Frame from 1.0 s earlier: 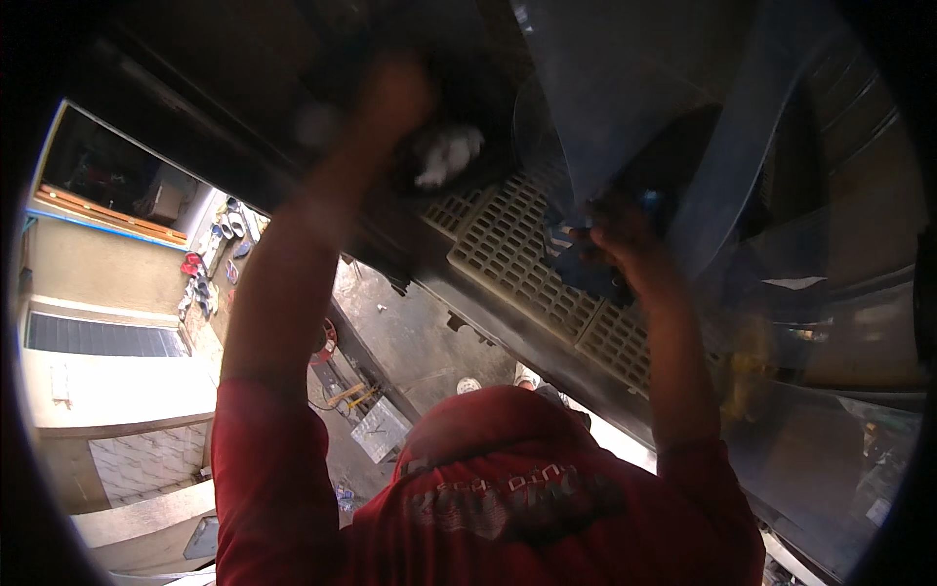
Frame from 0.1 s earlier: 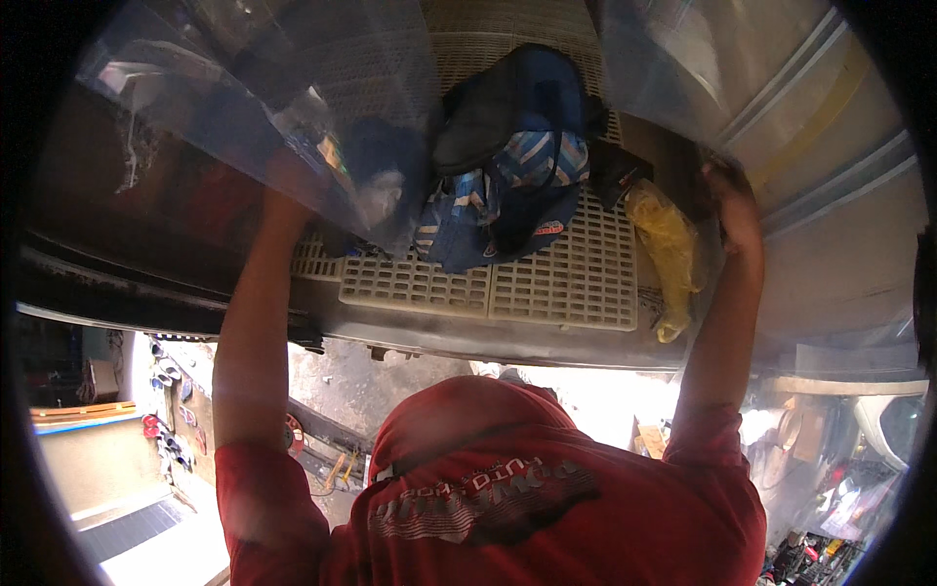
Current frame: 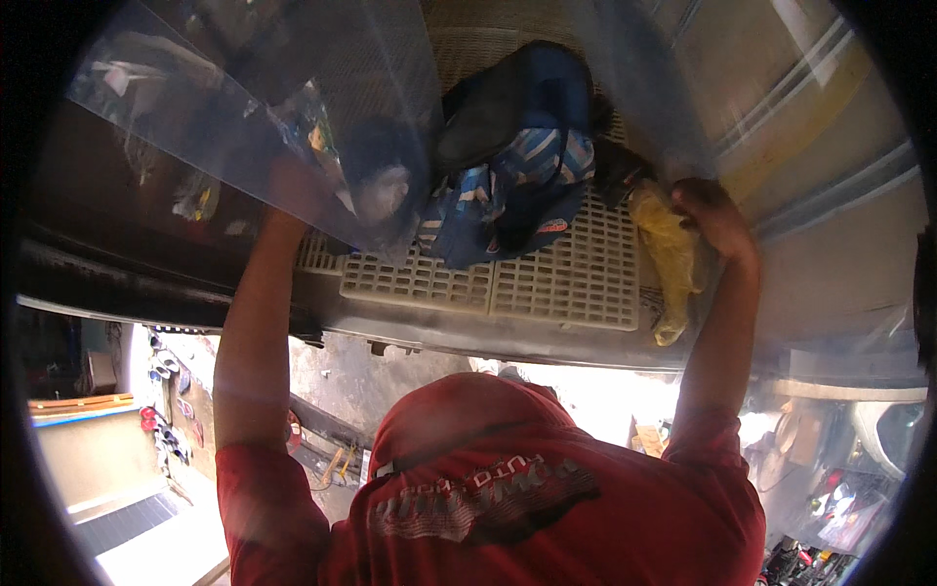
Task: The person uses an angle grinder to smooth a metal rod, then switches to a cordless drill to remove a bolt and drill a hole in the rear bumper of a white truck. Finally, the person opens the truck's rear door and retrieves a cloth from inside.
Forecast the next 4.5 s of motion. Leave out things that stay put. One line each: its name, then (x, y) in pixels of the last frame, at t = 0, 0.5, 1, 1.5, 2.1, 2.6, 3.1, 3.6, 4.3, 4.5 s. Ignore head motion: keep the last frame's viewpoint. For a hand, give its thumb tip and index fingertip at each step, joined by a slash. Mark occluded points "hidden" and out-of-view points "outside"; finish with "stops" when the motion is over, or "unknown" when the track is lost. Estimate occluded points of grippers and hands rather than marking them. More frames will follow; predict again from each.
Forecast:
black bag: (369, 176) (374, 192) (362, 194) hidden hidden hidden hidden hidden hidden hidden
smartphone: hidden hidden hidden (628, 151) (642, 138) (632, 135) (636, 134) (633, 132) (634, 137) (627, 151)
left hand: (330, 159)/(318, 150) (332, 199)/(319, 193) (332, 215)/(321, 205) (308, 250)/(298, 237) (325, 226)/(316, 210) (308, 225)/(296, 208) (301, 215)/(286, 196) (286, 212)/(270, 193) (293, 231)/(280, 209) (307, 286)/(300, 265)
right hand: (679, 193)/(682, 179) (647, 164)/(656, 149) (642, 171)/(642, 159) (639, 172)/(645, 148) (638, 167)/(649, 146) (634, 166)/(645, 130) (638, 161)/(649, 126) (634, 151)/(644, 124) (635, 148)/(637, 125) (631, 147)/(630, 123)

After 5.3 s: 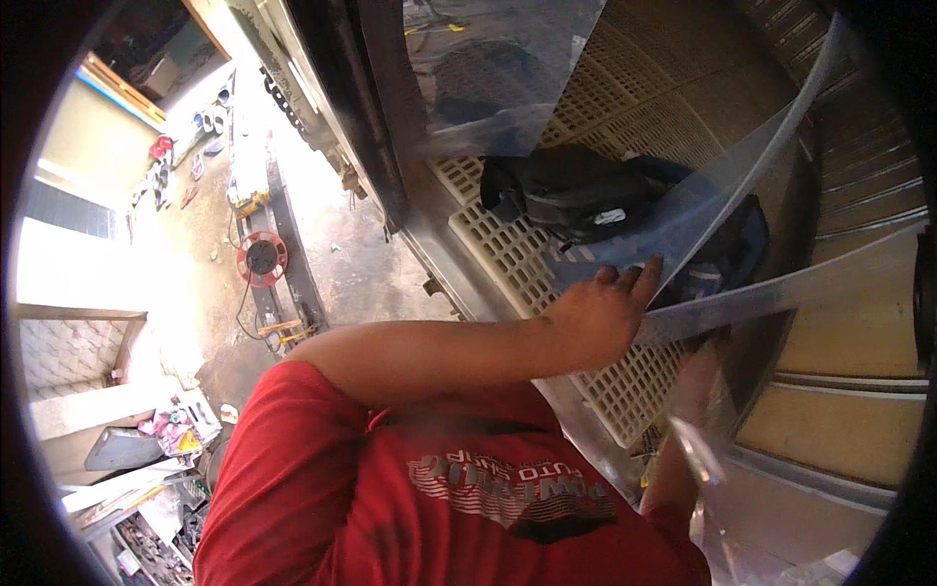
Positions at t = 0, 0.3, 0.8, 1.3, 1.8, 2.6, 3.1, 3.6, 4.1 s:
black bag: (568, 193) (568, 193) (580, 180) (554, 151) (564, 163) (552, 168) (569, 206) (560, 202) (548, 199)
white cloth: hidden hidden hidden (573, 180) (562, 184) (665, 186) (609, 232) stops
clear plastic strip curtain: (717, 205) (746, 206) (712, 150) stops
left hand: (626, 322)/(647, 254) (639, 292)/(663, 226) (579, 204)/(573, 179) (520, 124)/(507, 124) (537, 134)/(522, 132) (508, 118)/(492, 113) (558, 167)/(543, 153) (530, 210)/(520, 189) (419, 316)/(412, 294)
right hand: (699, 344)/(723, 330) (590, 398)/(610, 373) (611, 283)/(587, 221) (571, 244)/(567, 215) (569, 197)/(559, 176) (700, 208)/(710, 186) (739, 342)/(740, 297) (727, 301)/(747, 300) (752, 303)/(762, 305)

